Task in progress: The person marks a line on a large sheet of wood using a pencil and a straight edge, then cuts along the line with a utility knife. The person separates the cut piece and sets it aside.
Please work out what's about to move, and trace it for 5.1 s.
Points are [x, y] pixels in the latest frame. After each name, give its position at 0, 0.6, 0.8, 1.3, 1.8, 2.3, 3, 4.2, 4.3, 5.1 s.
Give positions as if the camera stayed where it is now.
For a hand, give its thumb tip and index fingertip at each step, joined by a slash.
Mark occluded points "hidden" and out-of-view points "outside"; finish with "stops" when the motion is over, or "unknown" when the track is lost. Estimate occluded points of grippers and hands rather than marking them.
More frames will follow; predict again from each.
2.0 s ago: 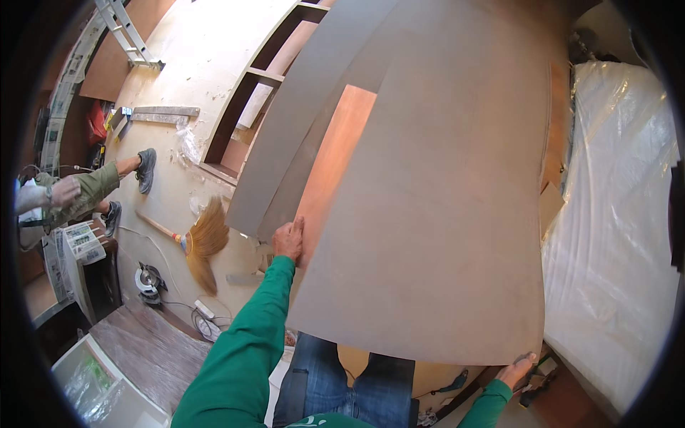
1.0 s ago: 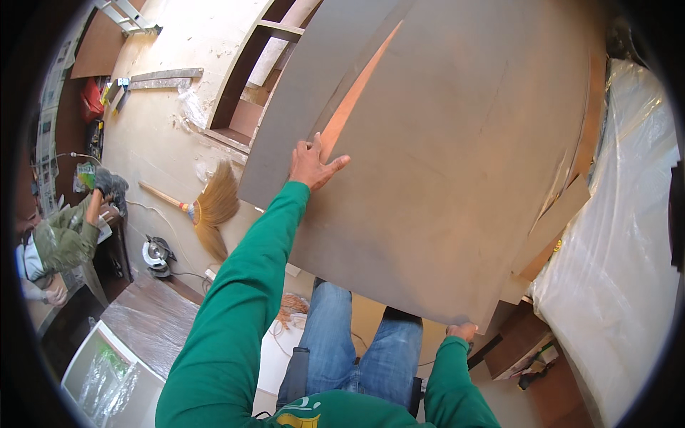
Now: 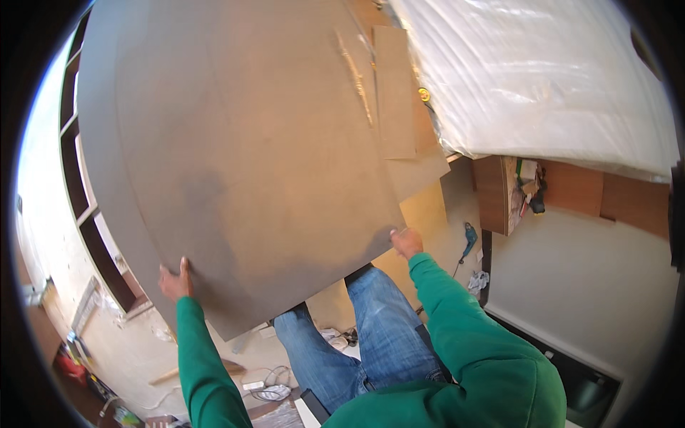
large grey-brown laminate sheet: [252, 128] [302, 83] [302, 83] [302, 83] [302, 83] [302, 83] [302, 83] [205, 103] [204, 114] [214, 120]
small grey-brown laminate strip: [394, 91] [400, 86] [413, 85] [339, 178] [309, 247] [321, 231] [309, 220] [331, 218] [332, 218] [315, 236]
yellow pencil: hidden hidden hidden [396, 68] hidden hidden [365, 203] hidden hidden hidden
left hand: [182, 262]/[159, 263] [327, 279]/[319, 272] [355, 237]/[346, 237] [333, 227]/[314, 227] [332, 296]/[319, 302] [344, 284]/[331, 287] [318, 266]/[308, 259] [264, 236]/[270, 243] [262, 237]/[267, 243] [203, 263]/[187, 268]
right hand: [392, 230]/[398, 240] [399, 148]/[406, 153] [415, 143]/[416, 148] [387, 181]/[385, 183] [371, 76]/[373, 68] [377, 83]/[382, 80] [360, 174]/[352, 192] [351, 189]/[345, 194] [351, 188]/[344, 193] [343, 198]/[326, 218]

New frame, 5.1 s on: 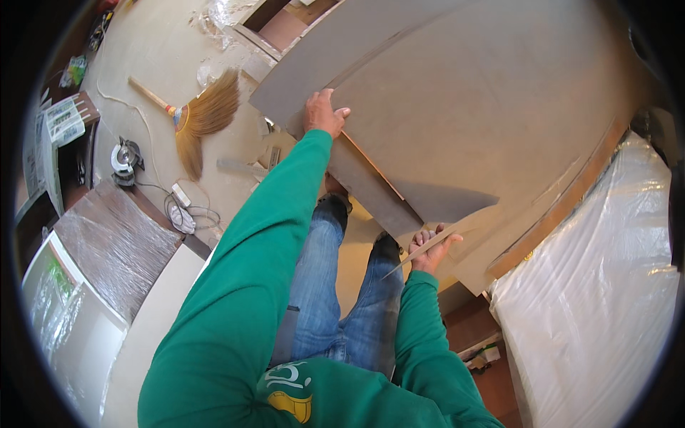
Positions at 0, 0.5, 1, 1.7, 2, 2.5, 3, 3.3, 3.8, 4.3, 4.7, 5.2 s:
large grey-brown laminate sheet: [487, 96] [487, 100] [487, 105] [495, 97] [504, 111] [510, 110] [517, 100] [519, 86] [525, 92] [517, 94] stops
small grey-brown laminate strip: [447, 233] [459, 218] [468, 239] [481, 225] [451, 245] [442, 169] [431, 105] [429, 102] [436, 94] [431, 91] [429, 90] [424, 88]
left hand: [346, 110]/[330, 90] [343, 115]/[329, 100] [336, 122]/[324, 104] [336, 134]/[324, 122] [349, 147]/[342, 152] [353, 157]/[347, 160] [354, 152]/[347, 151] [356, 152]/[351, 157] [363, 141]/[360, 147] [360, 141]/[346, 133] [357, 137]/[344, 125] [356, 136]/[343, 125]
right hand: [465, 237]/[439, 226] [481, 219]/[459, 205] [485, 237]/[465, 226] [494, 235]/[475, 222] [463, 253]/[444, 234] [470, 172]/[464, 184] [433, 114]/[456, 126] [429, 110]/[455, 121] [436, 101]/[461, 113] [440, 98]/[456, 116] [437, 96]/[453, 114] [433, 91]/[452, 104]

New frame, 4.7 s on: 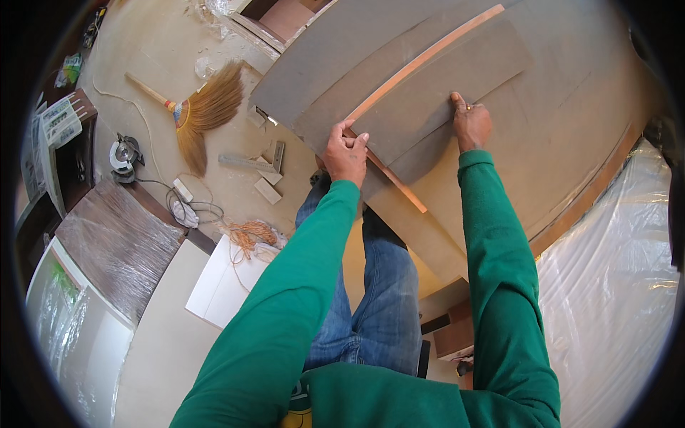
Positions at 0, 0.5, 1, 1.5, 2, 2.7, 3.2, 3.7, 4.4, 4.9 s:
large grey-brown laminate sheet: [535, 94] [531, 91] [525, 99] [527, 93] [528, 91] [510, 135] [502, 141] [513, 123] [548, 115] [537, 81]
small grey-brown laminate strip: [444, 88] [439, 85] [438, 89] [438, 86] [434, 89] [419, 97] [418, 98] [429, 96] [449, 86] [441, 86]
left hand: [365, 137]/[351, 123] [364, 135]/[350, 123] [366, 136]/[352, 124] [367, 134]/[346, 126] [368, 137]/[354, 121] [362, 134]/[357, 139] [363, 130]/[357, 140] [364, 132]/[358, 141] [369, 142]/[353, 124] [373, 144]/[367, 143]
right hand: [452, 93]/[467, 112] [448, 88]/[467, 101] [448, 91]/[467, 105] [449, 90]/[468, 104] [448, 92]/[472, 108] [446, 88]/[464, 100] [444, 87]/[460, 98] [442, 85]/[460, 96] [446, 96]/[465, 110] [446, 96]/[466, 107]

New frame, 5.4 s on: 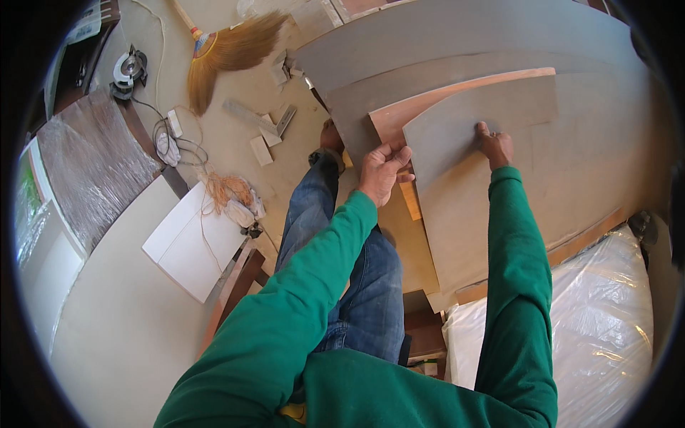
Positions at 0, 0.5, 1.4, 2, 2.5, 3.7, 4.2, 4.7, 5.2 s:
large grey-brown laminate sheet: [557, 155] [551, 171] [550, 156] stops
small grey-brown laminate strip: [482, 120] [469, 119] [473, 112] [471, 110] [471, 106] [472, 111] [472, 113] [470, 111] [469, 107]
left hand: [409, 147]/[410, 147] [418, 147]/[408, 109] [413, 165]/[436, 114] unknown
right hand: [477, 123]/[491, 137] [472, 122]/[481, 139] [519, 85]/[545, 85] [513, 88]/[549, 98] [537, 74]/[548, 101] [541, 88]/[555, 112] [537, 93]/[544, 130] [536, 91]/[543, 120] [535, 89]/[543, 119]

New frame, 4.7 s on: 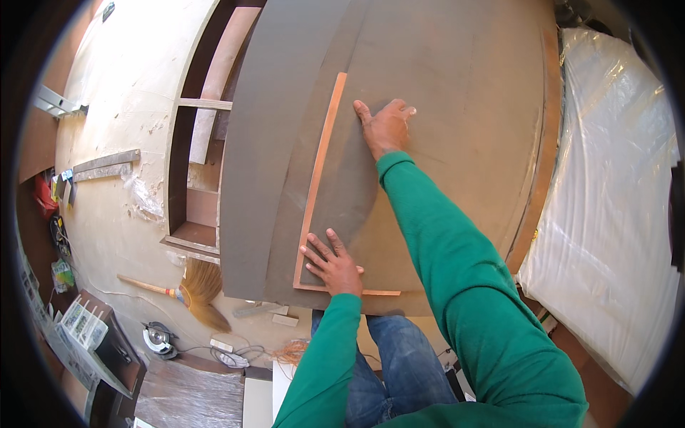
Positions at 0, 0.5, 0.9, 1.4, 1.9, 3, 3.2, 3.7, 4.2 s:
yellow pencil: hidden hidden hidden hidden hidden [404, 108] [389, 74] [363, 84] [354, 82]
right hand: [358, 105]/[396, 108] [356, 106]/[395, 108] [350, 113]/[396, 107] [333, 175]/[374, 135] [330, 182]/[368, 138] [408, 83]/[395, 100] [390, 64]/[378, 72] [365, 81]/[357, 82] [359, 81]/[351, 85]

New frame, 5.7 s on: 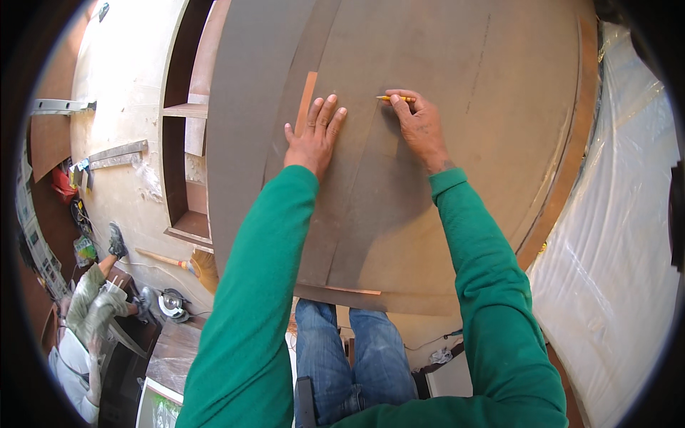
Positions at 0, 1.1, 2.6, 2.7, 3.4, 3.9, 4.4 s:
yellow pencil: [394, 98] [364, 84] [380, 124] [384, 118] [377, 143] [350, 235] [348, 272]
left hand: [307, 155]/[340, 108] [313, 150]/[342, 107] [302, 163]/[359, 108] [305, 156]/[362, 109] [304, 161]/[361, 108] [311, 177]/[361, 112] [307, 176]/[362, 107]
right hand: [395, 96]/[388, 94] [364, 83]/[361, 83] [377, 128]/[380, 117] [380, 123]/[383, 112] [376, 148]/[377, 137] [349, 240]/[352, 228] [340, 279]/[345, 265]

